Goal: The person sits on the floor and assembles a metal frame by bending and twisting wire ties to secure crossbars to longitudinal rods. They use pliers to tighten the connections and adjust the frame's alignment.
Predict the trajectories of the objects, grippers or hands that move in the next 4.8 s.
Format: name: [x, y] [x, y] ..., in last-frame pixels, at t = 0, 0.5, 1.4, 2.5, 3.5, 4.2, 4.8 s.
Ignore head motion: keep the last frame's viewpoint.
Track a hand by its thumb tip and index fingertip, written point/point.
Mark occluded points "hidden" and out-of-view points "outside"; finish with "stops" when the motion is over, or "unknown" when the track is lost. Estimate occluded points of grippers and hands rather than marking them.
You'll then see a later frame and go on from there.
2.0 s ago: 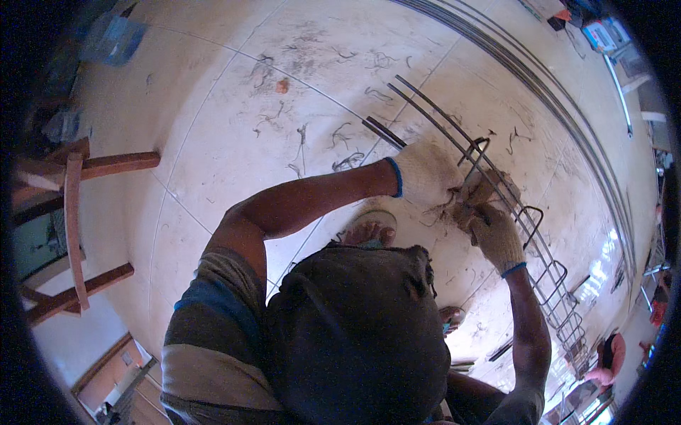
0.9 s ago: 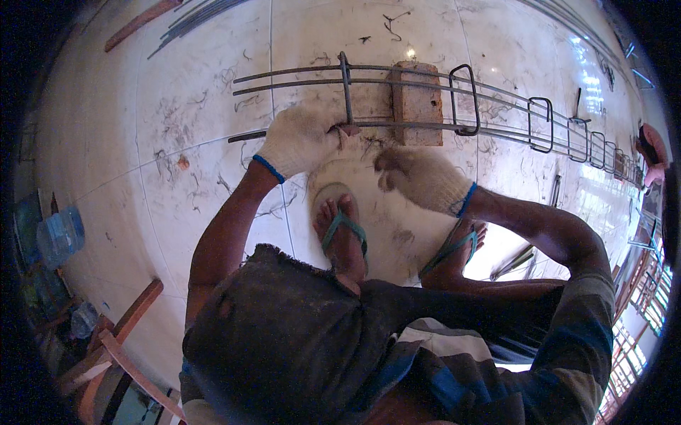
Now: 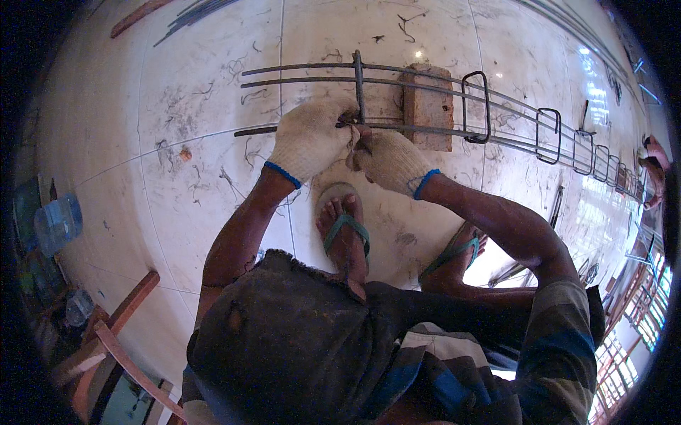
thin tie wire: [354, 138] [366, 146] [375, 116] [367, 129] [362, 142] [359, 122] [350, 131]
left hand: [358, 130]/[348, 115] [363, 132]/[352, 118] [362, 130]/[357, 112] [346, 127]/[355, 119] [343, 133]/[361, 117] [356, 139]/[354, 125] [357, 131]/[360, 117]
right hand: [356, 150]/[359, 148] [381, 164]/[385, 158] [396, 116]/[386, 108] [368, 160]/[372, 133] [380, 178]/[391, 160] [375, 86]/[369, 76] [371, 141]/[370, 132]

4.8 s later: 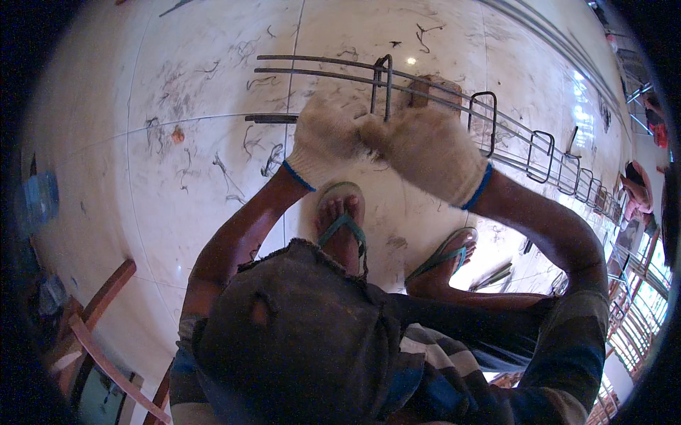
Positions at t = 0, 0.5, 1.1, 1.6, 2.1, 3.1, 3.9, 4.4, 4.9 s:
green-handled pliers: [490, 279] [490, 279] [490, 279] [490, 279] [479, 279] [472, 222] [466, 278] [451, 223] [414, 227]
thin tie wire: [377, 133] [389, 139] [430, 181] stops
left hand: [369, 133]/[375, 119] [375, 138]/[375, 122] [359, 134]/[361, 115] [320, 109]/[309, 114] [328, 109]/[316, 117] [392, 207]/[395, 211] [454, 244]/[466, 236] [423, 203]/[429, 195] [416, 215]/[427, 213]
right hand: [388, 144]/[387, 135] [429, 166]/[422, 150] [519, 199]/[508, 187] [486, 271]/[494, 266] [472, 280]/[476, 289] [480, 269]/[479, 260] [487, 267]/[492, 232] [469, 229]/[426, 213] [417, 258]/[406, 232]

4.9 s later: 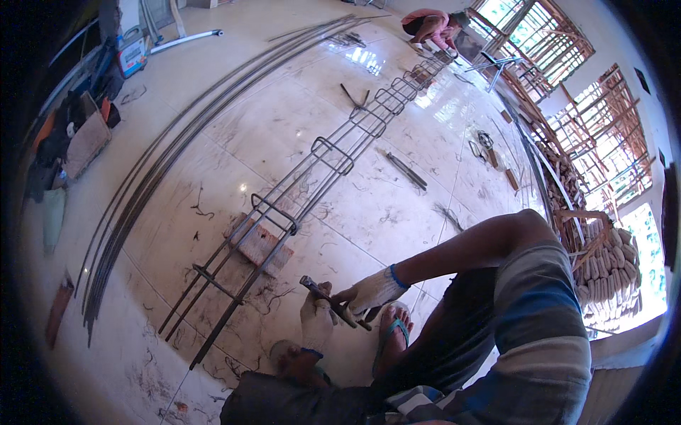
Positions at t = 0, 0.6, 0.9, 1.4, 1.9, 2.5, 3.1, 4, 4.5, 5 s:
green-handled pliers: [332, 303] [344, 293] [326, 264] [269, 276] [272, 283] [283, 290] [282, 298] [287, 298] [286, 292] [288, 288]
thin tie wire: [275, 297] [275, 297] [275, 297] [265, 311] [268, 314] [266, 318] [263, 316] [258, 322] [249, 316] [243, 303]
left hand: [324, 296]/[329, 285] [335, 311]/[330, 285] [268, 324]/[258, 306] [250, 303]/[235, 297] [230, 301]/[231, 284] [230, 292]/[240, 284] [229, 296]/[239, 285] [244, 301]/[240, 277] [253, 323]/[240, 308] [260, 288]/[271, 279]
right hand: [351, 317]/[335, 309] [354, 311]/[340, 306] [338, 277]/[334, 272] [301, 277]/[305, 267] [292, 288]/[304, 273] [296, 300]/[307, 300] [287, 311]/[278, 304] [293, 307]/[302, 312] [289, 303]/[298, 305] [316, 292]/[302, 275]

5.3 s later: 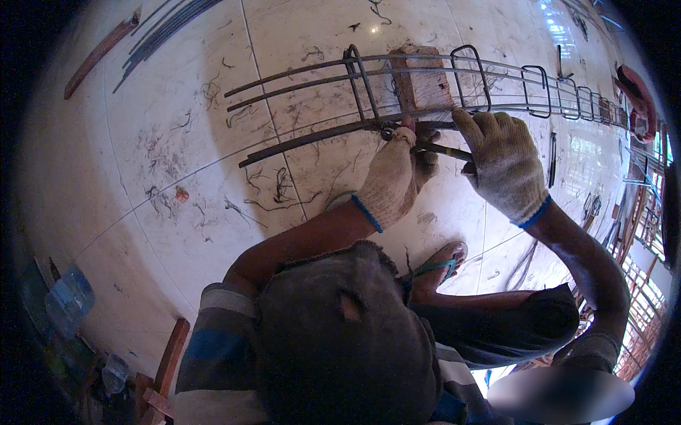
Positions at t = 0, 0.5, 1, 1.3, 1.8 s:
green-handled pliers: [436, 148] [426, 122] [427, 112] [416, 152] [415, 184]
left hand: [406, 125]/[421, 127] [380, 109]/[370, 99] [375, 101]/[360, 95] [371, 99]/[357, 95] [368, 105]/[353, 99]
right hand: [472, 158]/[460, 111] [468, 122]/[464, 99] [466, 109]/[462, 91] [437, 187]/[439, 184] [424, 186]/[417, 216]

